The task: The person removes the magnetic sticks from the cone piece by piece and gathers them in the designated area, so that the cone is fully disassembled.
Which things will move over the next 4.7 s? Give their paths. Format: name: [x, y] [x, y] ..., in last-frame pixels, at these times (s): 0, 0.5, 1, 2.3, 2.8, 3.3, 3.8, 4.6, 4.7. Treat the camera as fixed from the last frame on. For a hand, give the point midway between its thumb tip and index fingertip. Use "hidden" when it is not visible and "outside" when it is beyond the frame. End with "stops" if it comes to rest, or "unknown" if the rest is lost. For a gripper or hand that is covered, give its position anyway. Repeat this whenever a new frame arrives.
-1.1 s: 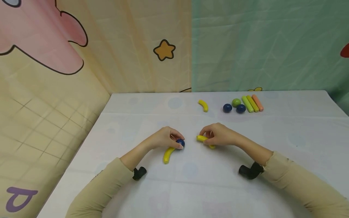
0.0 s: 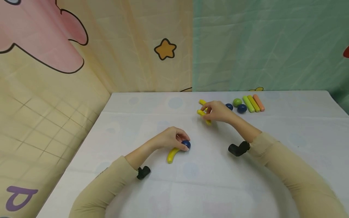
curved yellow magnetic stick: [205, 116] [199, 108] [195, 106] stops
curved yellow magnetic stick: [173, 153] [174, 154] [174, 154] [175, 154] [175, 154] [175, 154] [174, 154] [177, 148] [177, 146]
dark blue magnetic ball: [186, 145] [187, 146] [187, 147] [188, 147] [188, 147] [188, 147] [188, 147] [190, 141] [190, 140]
left hand: [187, 146] [189, 147] [189, 148] [183, 147] [178, 151] [179, 152] [180, 153] [182, 147] [182, 145]
right hand: [201, 115] [195, 107] [192, 104] [193, 113] [189, 135] [186, 146] [184, 149] [186, 142] [187, 140]

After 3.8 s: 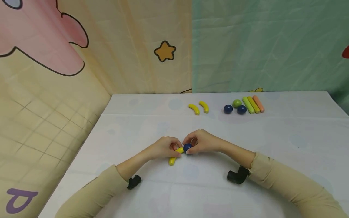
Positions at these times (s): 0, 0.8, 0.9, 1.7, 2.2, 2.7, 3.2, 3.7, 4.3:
curved yellow magnetic stick: [174, 155] [177, 149] [177, 148] [177, 142] [174, 136] [176, 129] [177, 126] [179, 120] [185, 118]
dark blue magnetic ball: [188, 148] [190, 142] [190, 141] [193, 136] [209, 122] [221, 116] [226, 110] [232, 103] [231, 100]
left hand: [180, 154] [182, 148] [182, 146] [181, 142] [177, 134] [178, 127] [179, 122] [181, 117] [185, 112]
right hand: [184, 150] [186, 143] [186, 142] [190, 135] [207, 121] [220, 114] [225, 109] [230, 100] [229, 97]

